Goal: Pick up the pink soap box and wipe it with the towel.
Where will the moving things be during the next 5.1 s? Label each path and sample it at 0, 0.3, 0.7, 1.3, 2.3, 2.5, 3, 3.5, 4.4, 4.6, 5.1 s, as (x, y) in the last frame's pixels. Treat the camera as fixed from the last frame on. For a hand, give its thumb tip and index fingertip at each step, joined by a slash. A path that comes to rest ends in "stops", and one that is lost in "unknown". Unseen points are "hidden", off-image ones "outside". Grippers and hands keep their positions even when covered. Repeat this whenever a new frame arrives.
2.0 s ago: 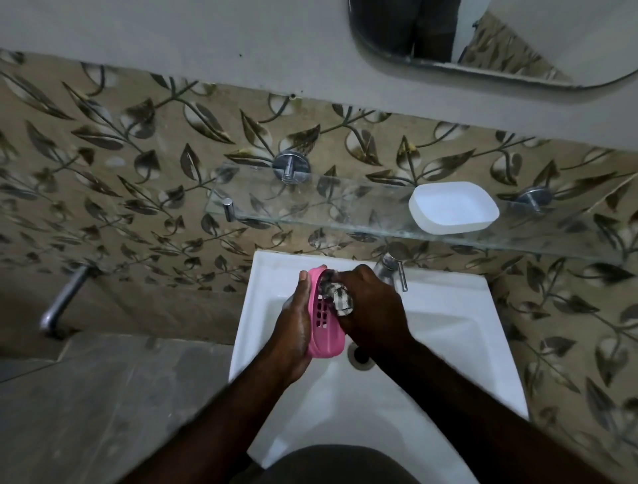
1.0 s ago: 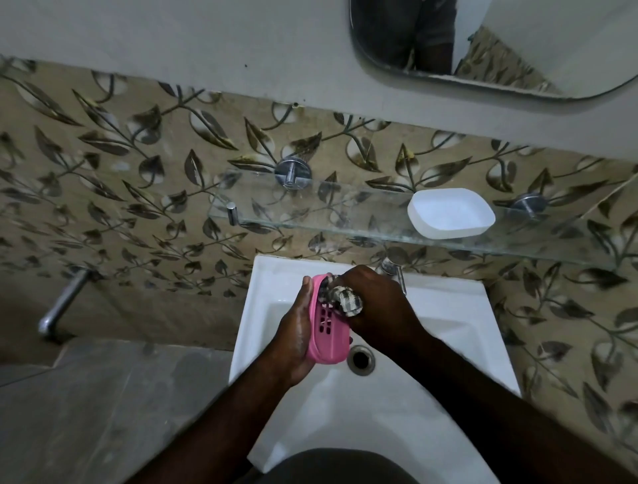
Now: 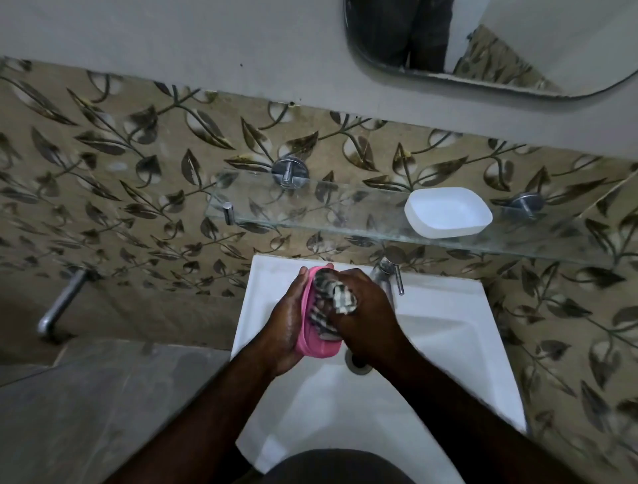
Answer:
pink soap box: (317, 313) (317, 315) (318, 314) (323, 309) (338, 323) (339, 317) (325, 320) (334, 326) (337, 327) (340, 300) (335, 306)
checkered towel: (330, 301) (323, 312) (333, 322) (342, 294) (379, 339) (384, 341) (381, 338) (429, 329) (381, 309) (353, 342) (354, 337)
left hand: (307, 270)/(339, 273) (308, 270)/(339, 277) (309, 274)/(330, 281) (314, 276)/(336, 281) (340, 284)/(334, 291) (314, 277)/(327, 290) (298, 282)/(343, 295) (310, 287)/(348, 299) (318, 287)/(356, 293) (321, 282)/(347, 275) (325, 286)/(358, 288)
right hand: (321, 306)/(319, 284) (326, 314)/(315, 300) (322, 323)/(335, 324) (335, 274)/(329, 274) (361, 328)/(359, 318) (366, 325)/(357, 317) (368, 319)/(357, 311) (413, 326)/(410, 306) (375, 296)/(371, 283) (341, 334)/(338, 328) (343, 324)/(341, 320)

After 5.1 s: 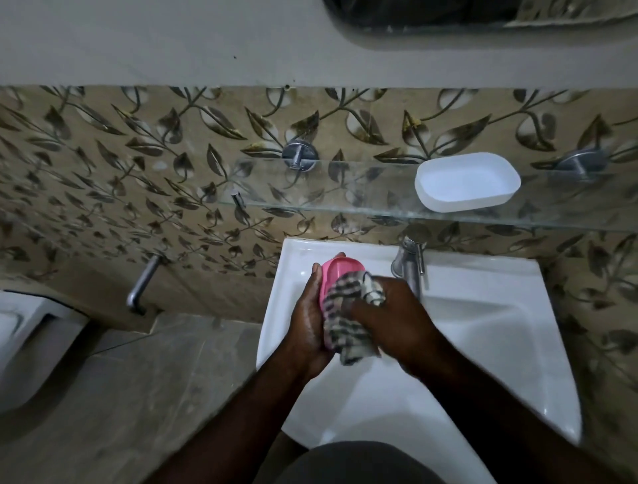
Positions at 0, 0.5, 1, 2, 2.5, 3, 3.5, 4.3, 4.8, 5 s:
pink soap box: (339, 284) (354, 323) (345, 300) (337, 291) (345, 309) (347, 306) (347, 310) (339, 305) stops
checkered towel: (350, 314) (355, 280) (349, 299) (343, 324) (359, 278) (372, 278) (366, 284) (356, 284) (372, 281) (365, 287)
left hand: (328, 265)/(363, 267) (334, 266)/(373, 273) (324, 256)/(371, 276) (317, 259)/(360, 285) (331, 257)/(361, 266) (339, 260)/(357, 262) (343, 253)/(362, 259) (332, 249)/(357, 261) (343, 254)/(361, 261) (346, 253)/(365, 258)
right hand: (341, 302)/(336, 297) (343, 267)/(343, 256) (342, 302)/(341, 282) (328, 335)/(324, 314) (351, 273)/(352, 260) (364, 263)/(373, 265) (355, 276)/(355, 267) (346, 281)/(341, 260) (367, 274)/(368, 262) (361, 284)/(351, 264)

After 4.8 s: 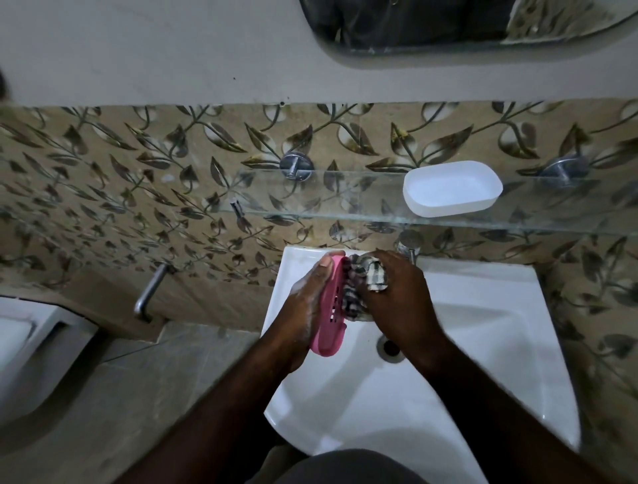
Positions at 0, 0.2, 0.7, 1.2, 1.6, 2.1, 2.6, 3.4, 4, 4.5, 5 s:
pink soap box: (330, 305) (332, 308) (335, 305) (337, 312) (340, 309) (341, 301) (341, 297) (343, 282) (347, 289) (341, 272) (337, 272)
checkered towel: (361, 283) (353, 288) (365, 281) (364, 293) (370, 285) (369, 282) (367, 282) (367, 296) (374, 287) (367, 325) (399, 303)
left hand: (332, 257)/(351, 264) (335, 256)/(356, 262) (326, 260)/(353, 268) (336, 266)/(350, 269) (342, 267)/(353, 255) (330, 260)/(356, 254) (333, 256)/(360, 256) (336, 242)/(358, 241) (344, 250)/(370, 267) (314, 233)/(350, 245) (313, 238)/(350, 247)
right hand: (357, 277)/(358, 265) (349, 285)/(339, 266) (358, 277)/(356, 260) (358, 283)/(364, 284) (359, 270)/(363, 269) (360, 270)/(365, 268) (358, 270)/(364, 270) (359, 290)/(365, 289) (369, 282)/(371, 279) (353, 312)/(352, 305) (403, 283)/(380, 270)

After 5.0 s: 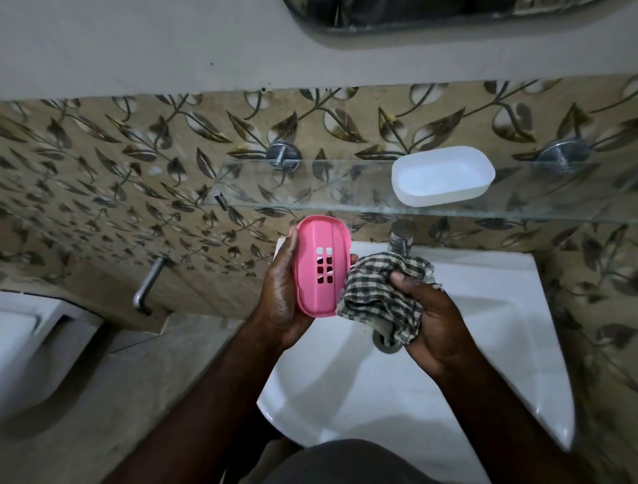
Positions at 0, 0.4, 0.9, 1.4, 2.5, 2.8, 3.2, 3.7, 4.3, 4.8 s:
pink soap box: (323, 265) (320, 270) (321, 271) (331, 262) (328, 277) (320, 277) (318, 284) (313, 270) (315, 262) (321, 239)
checkered towel: (385, 296) (350, 301) (349, 292) (351, 295) (341, 305) (326, 302) (323, 257) (336, 277) (312, 311) (327, 271)
left hand: (297, 231)/(338, 239) (298, 239)/(344, 249) (301, 240)/(345, 249) (319, 233)/(350, 254) (312, 244)/(349, 261) (299, 240)/(344, 267) (304, 246)/(337, 252) (309, 239)/(331, 239) (296, 231)/(325, 245) (308, 219)/(340, 238)
right hand: (389, 276)/(366, 263) (346, 311)/(338, 284) (342, 298)/(342, 280) (335, 307)/(338, 279) (338, 314)/(324, 283) (322, 309)/(314, 282) (316, 256)/(316, 240) (336, 289)/(338, 286) (309, 307)/(311, 307) (313, 266)/(319, 262)

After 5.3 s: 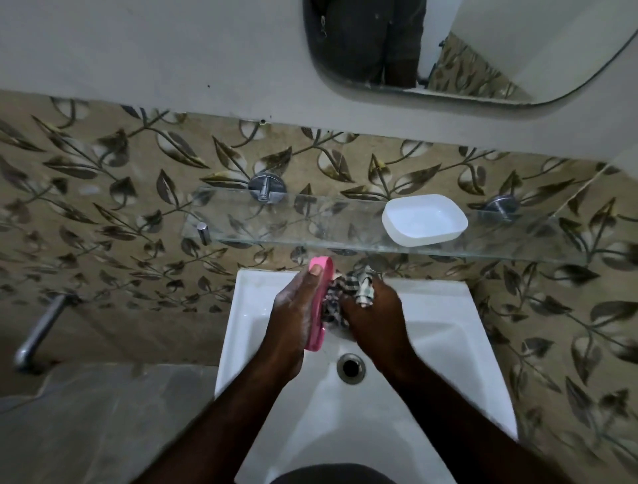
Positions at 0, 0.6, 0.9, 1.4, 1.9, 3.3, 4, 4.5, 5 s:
pink soap box: (318, 303) (331, 316) (322, 311) (338, 305) (336, 321) (318, 319) (335, 282) (306, 309) (311, 316)
checkered towel: (348, 295) (352, 297) (349, 337) (401, 315) (368, 309) (350, 326) (306, 328) (308, 327) (330, 306)
left hand: (322, 265)/(331, 267) (316, 280)/(347, 281) (303, 279)/(327, 287) (334, 303)/(358, 293) (335, 333)/(350, 315) (336, 348)/(339, 310) (316, 318)/(322, 323) (308, 321)/(307, 337) (314, 317)/(322, 324)
right hand: (344, 297)/(345, 293) (352, 293)/(354, 274) (347, 338)/(350, 328) (403, 302)/(395, 290) (366, 322)/(357, 285) (346, 325)/(343, 309) (309, 347)/(290, 304) (322, 333)/(297, 293) (349, 319)/(325, 283)

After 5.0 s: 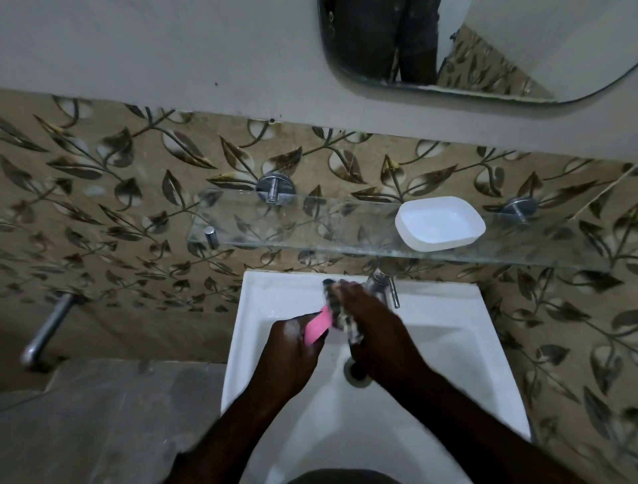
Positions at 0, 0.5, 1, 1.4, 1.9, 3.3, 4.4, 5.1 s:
pink soap box: (321, 322) (325, 319) (313, 320) (317, 316) (325, 344) (313, 321) (357, 292) (319, 315)
checkered towel: (340, 311) (350, 302) (338, 304) (360, 310) (354, 312) (337, 314) (310, 331) (348, 298)
left hand: (324, 324)/(332, 331) (326, 324)/(326, 326) (321, 322)/(322, 331) (320, 330)/(323, 330) (337, 352)/(338, 338) (321, 322)/(317, 342) (315, 332)/(322, 342) (323, 324)/(316, 334)
right hand: (361, 326)/(335, 288) (356, 308)/(342, 281) (337, 310)/(323, 280) (353, 316)/(345, 313) (344, 327)/(333, 290) (331, 316)/(320, 286) (320, 340)/(304, 309) (350, 303)/(341, 272)

